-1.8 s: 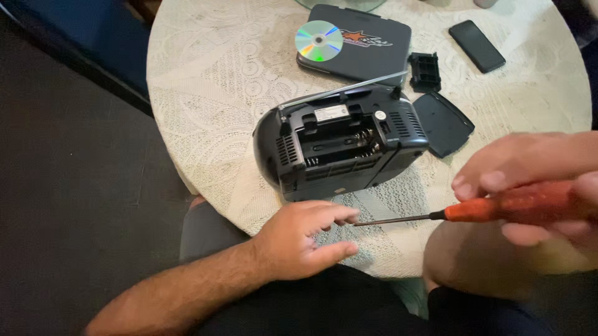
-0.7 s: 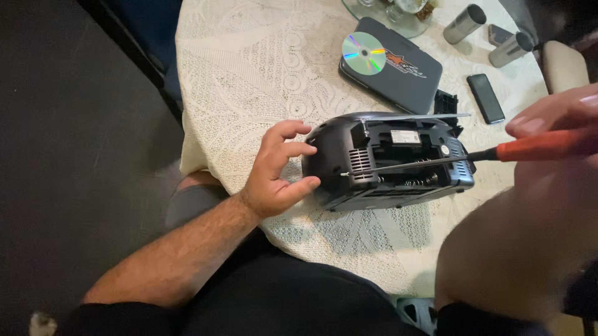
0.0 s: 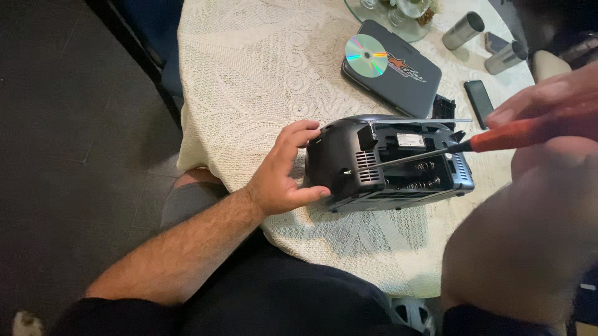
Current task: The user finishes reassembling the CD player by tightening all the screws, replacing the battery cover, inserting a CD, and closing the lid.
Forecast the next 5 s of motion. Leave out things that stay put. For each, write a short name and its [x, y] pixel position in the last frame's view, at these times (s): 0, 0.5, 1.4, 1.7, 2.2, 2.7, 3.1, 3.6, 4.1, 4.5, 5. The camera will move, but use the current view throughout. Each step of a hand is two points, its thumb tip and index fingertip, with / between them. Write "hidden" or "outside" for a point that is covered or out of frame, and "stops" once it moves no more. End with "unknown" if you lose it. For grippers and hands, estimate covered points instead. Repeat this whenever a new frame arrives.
red-handled screwdriver: [486, 142] [460, 131] [422, 129] [425, 125] [418, 127] [420, 133] [452, 118] [431, 137] [442, 113] [424, 118] [434, 112]
black portable CD player: [390, 164] [389, 164] [385, 163] [383, 163] [380, 163] [375, 167] [373, 171] stops
left hand: [328, 193]/[318, 134] [329, 191]/[319, 133] [328, 190]/[319, 132] [333, 216]/[318, 128] [331, 213]/[319, 127] stops
right hand: outside/[523, 120] [504, 119]/[524, 74] [437, 127]/[491, 80] [487, 104]/[508, 74] [463, 116]/[479, 86] [441, 118]/[480, 104] [411, 124]/[473, 122] [435, 128]/[459, 117] [410, 113]/[465, 122] [413, 122]/[467, 127] [396, 113]/[449, 116]

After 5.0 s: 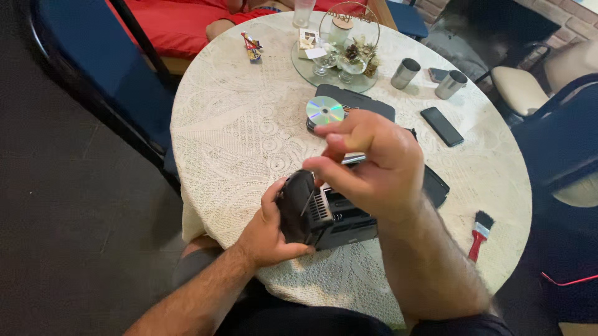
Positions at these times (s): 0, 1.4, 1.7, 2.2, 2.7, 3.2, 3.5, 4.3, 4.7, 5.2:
red-handled screwdriver: [329, 156] [318, 174] [317, 171] [333, 158] [318, 178] [328, 158] [331, 154] [322, 167] [317, 172] [332, 164]
right hand: [306, 162]/[337, 157] [332, 165]/[330, 162] [327, 164]/[329, 162] [311, 163]/[346, 159] [326, 167]/[326, 165] [318, 163]/[336, 151] [315, 161]/[336, 154] [316, 173]/[327, 162] [326, 169]/[323, 161] [312, 173]/[341, 169]

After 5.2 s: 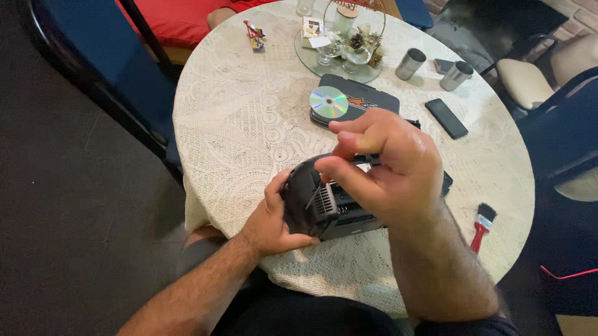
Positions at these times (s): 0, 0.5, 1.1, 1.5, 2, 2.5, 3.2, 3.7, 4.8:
red-handled screwdriver: [340, 153] [335, 151] [329, 173] [328, 174] [333, 167] [340, 161] [350, 187] [352, 185] [346, 189]
black portable CD player: [346, 199] [345, 198] [349, 198] [348, 197] [356, 191] [356, 191] [363, 203] [356, 195] [354, 198]
left hand: [315, 244]/[286, 173] [314, 243]/[284, 173] [316, 245]/[285, 172] [317, 245]/[287, 172] [335, 210]/[322, 169] [340, 179]/[344, 162] [343, 249]/[344, 192] [340, 249]/[341, 200] [339, 250]/[340, 205]
right hand: [320, 163]/[349, 158] [317, 160]/[352, 147] [333, 153]/[355, 157] [324, 148]/[359, 150] [340, 150]/[359, 138] [385, 172]/[390, 109] [344, 181]/[362, 151] [346, 195]/[360, 167] [329, 204]/[356, 183]

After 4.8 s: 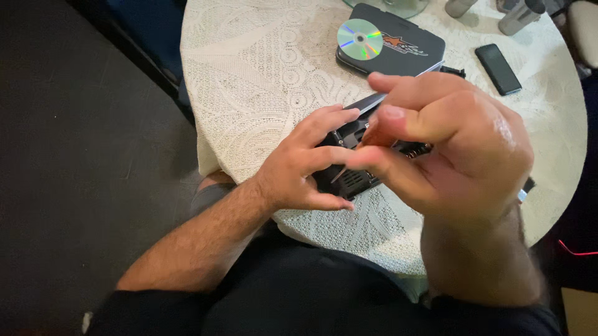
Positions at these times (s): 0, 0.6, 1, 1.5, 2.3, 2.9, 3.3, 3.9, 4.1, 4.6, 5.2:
red-handled screwdriver: [373, 138] [370, 139] [375, 141] [367, 138] [362, 136] [376, 139] [369, 136] [373, 144] [374, 153] [360, 142] [363, 133]
black portable CD player: [378, 152] [379, 153] [379, 151] [378, 149] [382, 151] [392, 144] [392, 144] [392, 144] [392, 144] [392, 144] [395, 134]
left hand: [353, 209]/[360, 159] [355, 208]/[354, 160] [356, 208]/[360, 159] [354, 206]/[356, 159] [358, 210]/[355, 161] [361, 203]/[363, 152] [364, 155]/[366, 153] [370, 156]/[368, 151] [368, 160]/[368, 174] [365, 158]/[365, 134] [358, 146]/[373, 82]
right hand: [348, 156]/[387, 131] [378, 140]/[397, 114] [370, 152]/[396, 143] [336, 158]/[389, 130] [365, 147]/[382, 128] [356, 153]/[404, 139] [402, 155]/[384, 106] [373, 174]/[377, 113] [399, 154]/[386, 129] [375, 194]/[371, 118] [439, 136]/[443, 97]

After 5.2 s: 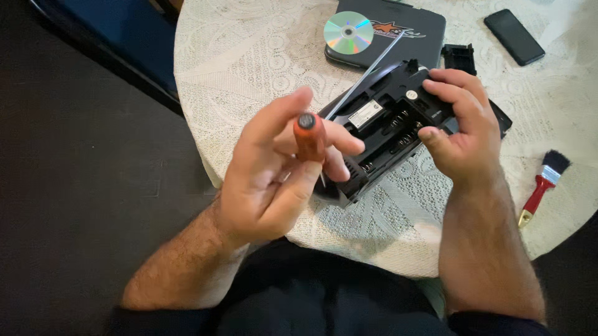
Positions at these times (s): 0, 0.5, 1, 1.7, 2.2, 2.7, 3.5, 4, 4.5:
red-handled screwdriver: [311, 147] [287, 89] [267, 86] [326, 94] [307, 55] [253, 88] [309, 118] [323, 136] [321, 165]
black portable CD player: [385, 131] [384, 133] [385, 133] [386, 132] [386, 132] [380, 131] [406, 151] [424, 134] [441, 136]
left hand: [315, 159]/[305, 95] [299, 111]/[245, 7] [284, 92]/outside [325, 119]/[326, 47] [313, 79]/outside [258, 118]/[258, 47] [330, 171]/[316, 105] [331, 182]/[319, 138] [338, 166]/[316, 151]
right hand: [424, 130]/[428, 86] [430, 129]/[440, 92] [429, 124]/[448, 98] [431, 129]/[447, 95] [433, 128]/[447, 94] [487, 104]/[453, 80] [460, 192]/[480, 102] [442, 199]/[533, 132] [556, 180]/[556, 131]

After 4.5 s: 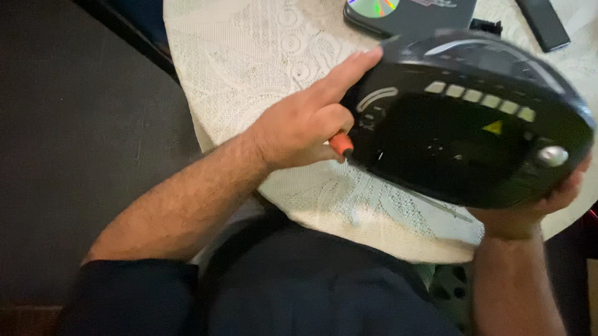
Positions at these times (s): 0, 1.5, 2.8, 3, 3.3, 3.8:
red-handled screwdriver: [340, 144] [380, 97] [347, 65] [345, 66] [345, 66] [347, 70]
black portable CD player: [467, 121] [454, 172] [441, 127] [439, 129] stops
left hand: [361, 147]/[335, 127] [411, 157]/[382, 110] [366, 86]/[340, 87] [367, 86]/[340, 88] [365, 84]/[336, 88] [366, 84]/[341, 90]
right hand: [580, 179]/[586, 126] [533, 210]/[538, 133] [525, 118]/[526, 86] [536, 110]/[528, 88] [538, 108]/[538, 83] [537, 105]/[538, 88]

